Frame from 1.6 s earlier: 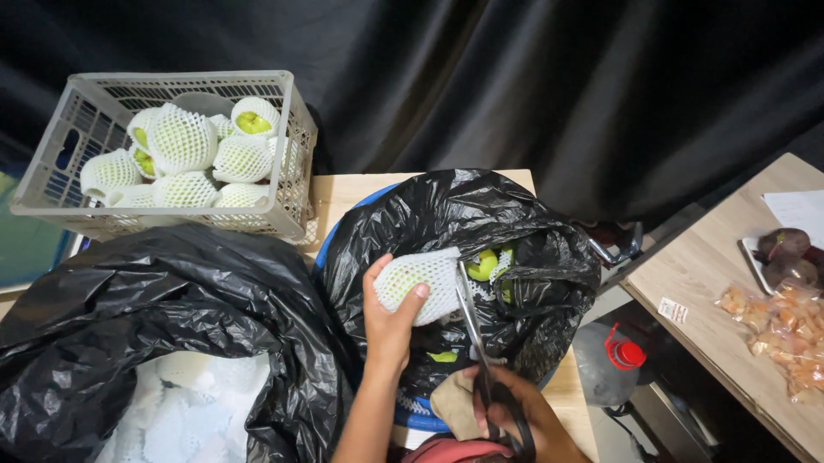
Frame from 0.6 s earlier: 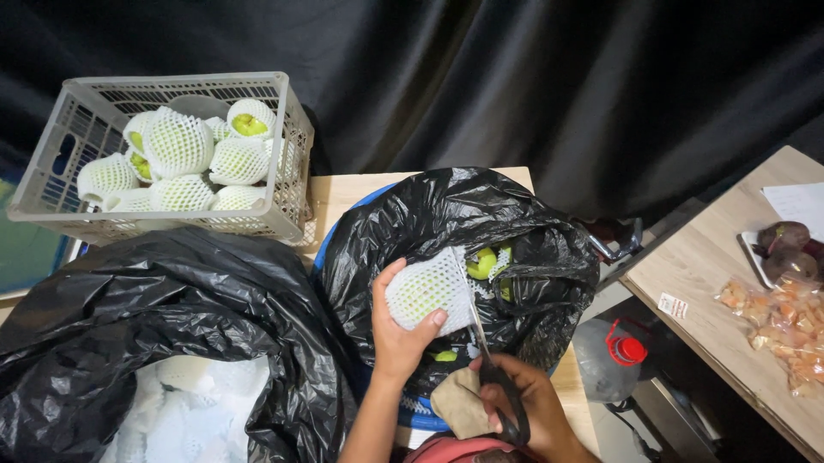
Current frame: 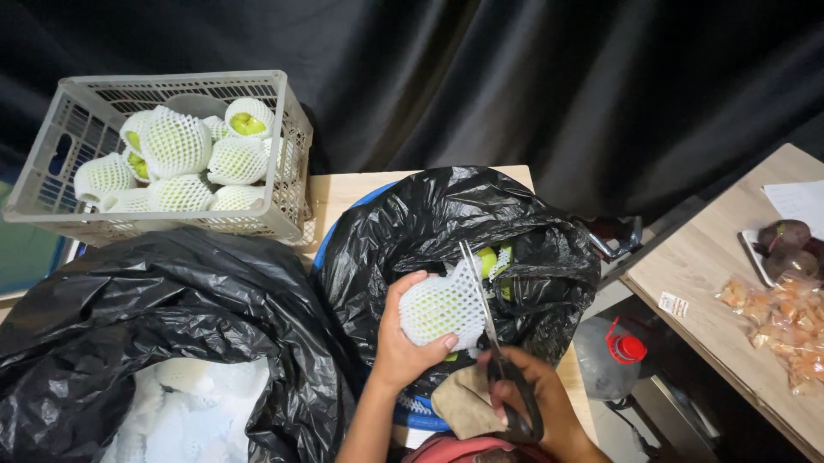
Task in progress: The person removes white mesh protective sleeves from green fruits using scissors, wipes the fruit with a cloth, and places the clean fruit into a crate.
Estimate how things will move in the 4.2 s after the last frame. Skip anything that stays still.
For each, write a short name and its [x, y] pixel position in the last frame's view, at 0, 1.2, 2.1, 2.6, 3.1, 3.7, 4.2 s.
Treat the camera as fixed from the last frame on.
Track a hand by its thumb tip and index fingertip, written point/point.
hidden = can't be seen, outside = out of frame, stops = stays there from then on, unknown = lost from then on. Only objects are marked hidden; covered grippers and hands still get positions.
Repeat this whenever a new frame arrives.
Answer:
black-handled scissors: [494, 345] [469, 369] [472, 357] [477, 356] [481, 351] [487, 353] [486, 338]
green guava in white foam net: [439, 310] [394, 283] [406, 292] [414, 300] [415, 309] [414, 312] [421, 319]
left hand: [455, 338]/[423, 277] [397, 295]/[363, 260] [401, 294]/[384, 265] [405, 298]/[397, 270] [404, 301]/[406, 277] [382, 299]/[412, 290] [387, 299]/[429, 296]
right hand: [493, 379]/[480, 360] [467, 419]/[460, 380] [459, 403]/[458, 371] [466, 399]/[463, 369] [469, 396]/[466, 366] [472, 406]/[469, 352] [475, 380]/[486, 339]

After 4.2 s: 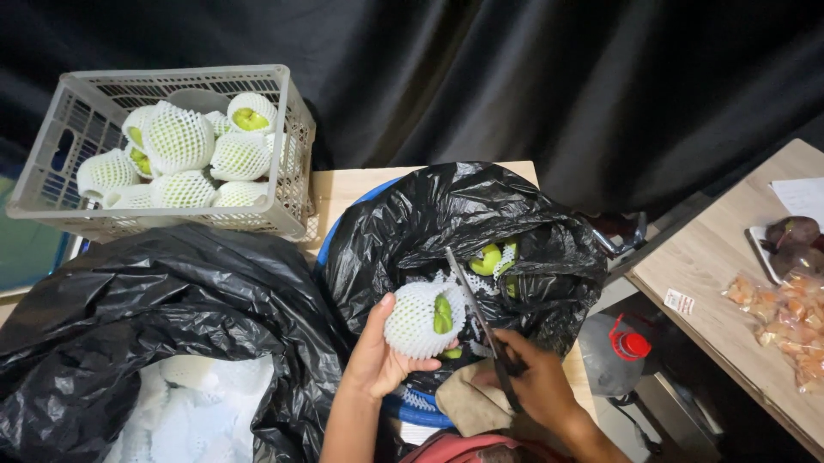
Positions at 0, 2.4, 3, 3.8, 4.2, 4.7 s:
black-handled scissors: [489, 337] hidden [473, 330] hidden hidden hidden
beige wiping cloth: [472, 400] [465, 394] [506, 407] [601, 354] [511, 315] [496, 271]
green guava in white foam net: [424, 319] [262, 108] [260, 118] stops
green guava: hidden hidden hidden [467, 330] [484, 300] [494, 324]
left hand: [389, 299]/[432, 295] [283, 103]/[249, 111] [460, 339]/[449, 327] [478, 368]/[467, 305] [496, 316]/[474, 265] [511, 350]/[477, 292]
right hand: [478, 380]/[489, 338] [482, 400]/[469, 388] [521, 399]/[512, 406] [652, 349]/[636, 349] [510, 330]/[511, 335] [502, 277]/[486, 258]

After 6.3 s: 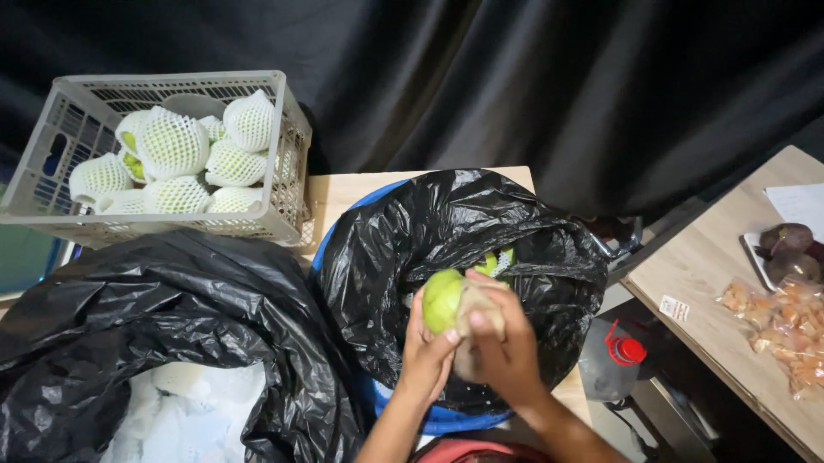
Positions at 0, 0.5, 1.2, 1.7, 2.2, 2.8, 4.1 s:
beige wiping cloth: [478, 319] [511, 396] [468, 397] stops
green guava: [447, 302] [447, 335] [476, 319] [497, 319] [510, 293] [446, 389] [423, 335]
white foam net sleeve: hidden hidden hidden outside outside outside [434, 419]
left hand: [461, 332]/[442, 281] [407, 352]/[475, 318] [447, 336]/[466, 301] [368, 399]/[367, 355] outside [321, 432]/[328, 377] [427, 372]/[433, 367]
right hand: [476, 316]/[469, 293] [476, 373]/[464, 351] [502, 341]/[497, 285] [439, 315]/[420, 322] [525, 217]/[510, 249] [450, 394]/[409, 347] [447, 373]/[415, 318]

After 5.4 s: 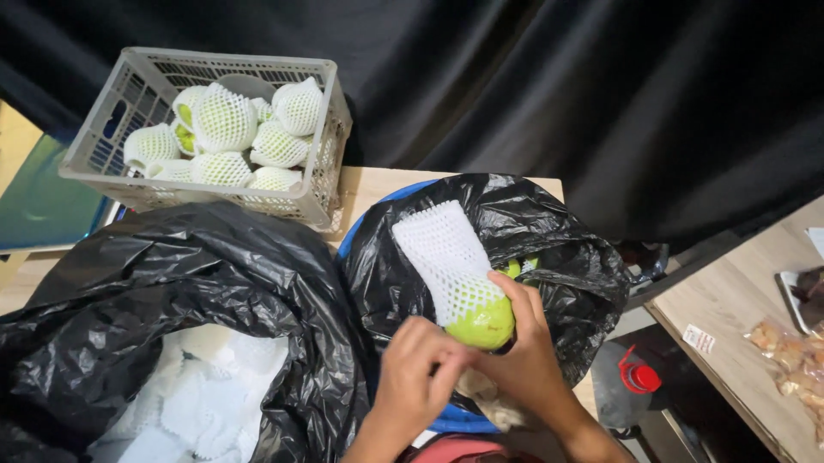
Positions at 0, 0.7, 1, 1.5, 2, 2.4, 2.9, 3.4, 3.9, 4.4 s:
green guava: [480, 316] [487, 311] [493, 315] [490, 325] [497, 328] [469, 306] [477, 318] [487, 310] [483, 318] [493, 298]
white foam net sleeve: [448, 261] [462, 291] [490, 323] [502, 357] [474, 319] [446, 299] [478, 300] [489, 303] [485, 306] [494, 301]
left hand: [467, 348]/[455, 355] [475, 345]/[469, 340] [481, 382]/[458, 372] [449, 303]/[451, 305] [431, 302]/[433, 290] [445, 324]/[441, 290] [432, 293]/[469, 283] [453, 306]/[452, 281] [454, 309]/[461, 296] [487, 340]/[490, 320]
right hand: [460, 350]/[490, 276] [486, 345]/[499, 279] [509, 337]/[494, 281] [499, 318]/[488, 296] [523, 341]/[494, 287] [491, 338]/[492, 293] [482, 342]/[492, 281] [500, 314]/[504, 274] [479, 334]/[502, 285] [490, 320]/[513, 278]

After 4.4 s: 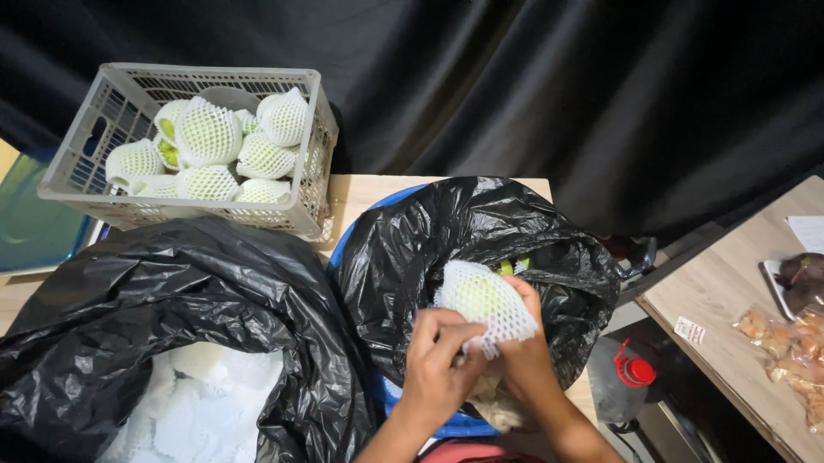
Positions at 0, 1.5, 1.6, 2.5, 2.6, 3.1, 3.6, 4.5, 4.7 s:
beige wiping cloth: [497, 405] [497, 405] [497, 405] [497, 405] [497, 405] [489, 387] [461, 386] [464, 375] [464, 375]
green guava: [484, 301] hidden hidden [490, 327] [479, 326] [408, 299] [419, 303] [418, 301] [409, 298]
white foam net sleeve: [484, 305] [507, 311] [511, 311] [508, 338] [498, 337] [413, 295] [435, 299] [430, 290] [421, 287]
left hand: [480, 344]/[481, 323] [506, 365]/[514, 357] [520, 377]/[495, 342] [526, 387]/[474, 275] [502, 359]/[463, 274] [363, 290]/[400, 272] [384, 297]/[411, 274] [377, 293]/[413, 284] [369, 293]/[402, 283]

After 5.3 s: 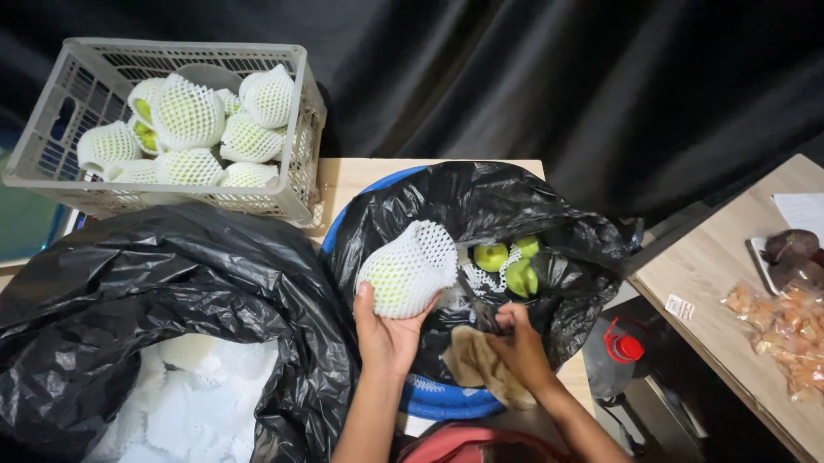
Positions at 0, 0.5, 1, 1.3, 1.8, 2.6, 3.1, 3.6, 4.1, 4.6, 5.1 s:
black-handled scissors: [487, 315] [522, 303] [517, 277] [533, 270] [492, 360] [498, 339] [499, 344] [503, 344] [504, 337] [501, 362] [503, 372]
green guava: [395, 280] [392, 283] [463, 342] [403, 279] [412, 263] [427, 269] [427, 269] [426, 273] [434, 280] [399, 266] [388, 265]
white foam net sleeve: [407, 270] [406, 272] [482, 358] [419, 274] [426, 259] [441, 268] [445, 267] [446, 271] [450, 275] [416, 259] [404, 255]
left hand: [365, 284]/[388, 259] [362, 282]/[368, 255] [446, 341]/[472, 300] [378, 277]/[392, 254] [407, 262]/[394, 238] [438, 278]/[407, 238] [437, 278]/[407, 238] [441, 292]/[409, 241] [447, 303]/[417, 245] [406, 283]/[379, 236] [399, 283]/[362, 238]
right hand: [487, 337]/[500, 314] [512, 319]/[531, 297] [501, 287]/[540, 259] [508, 317]/[518, 283] [502, 422]/[476, 339] [496, 402]/[474, 339] [485, 376]/[479, 359] [489, 386]/[477, 358] [490, 369]/[482, 349] [491, 416]/[477, 377] [501, 424]/[480, 393]

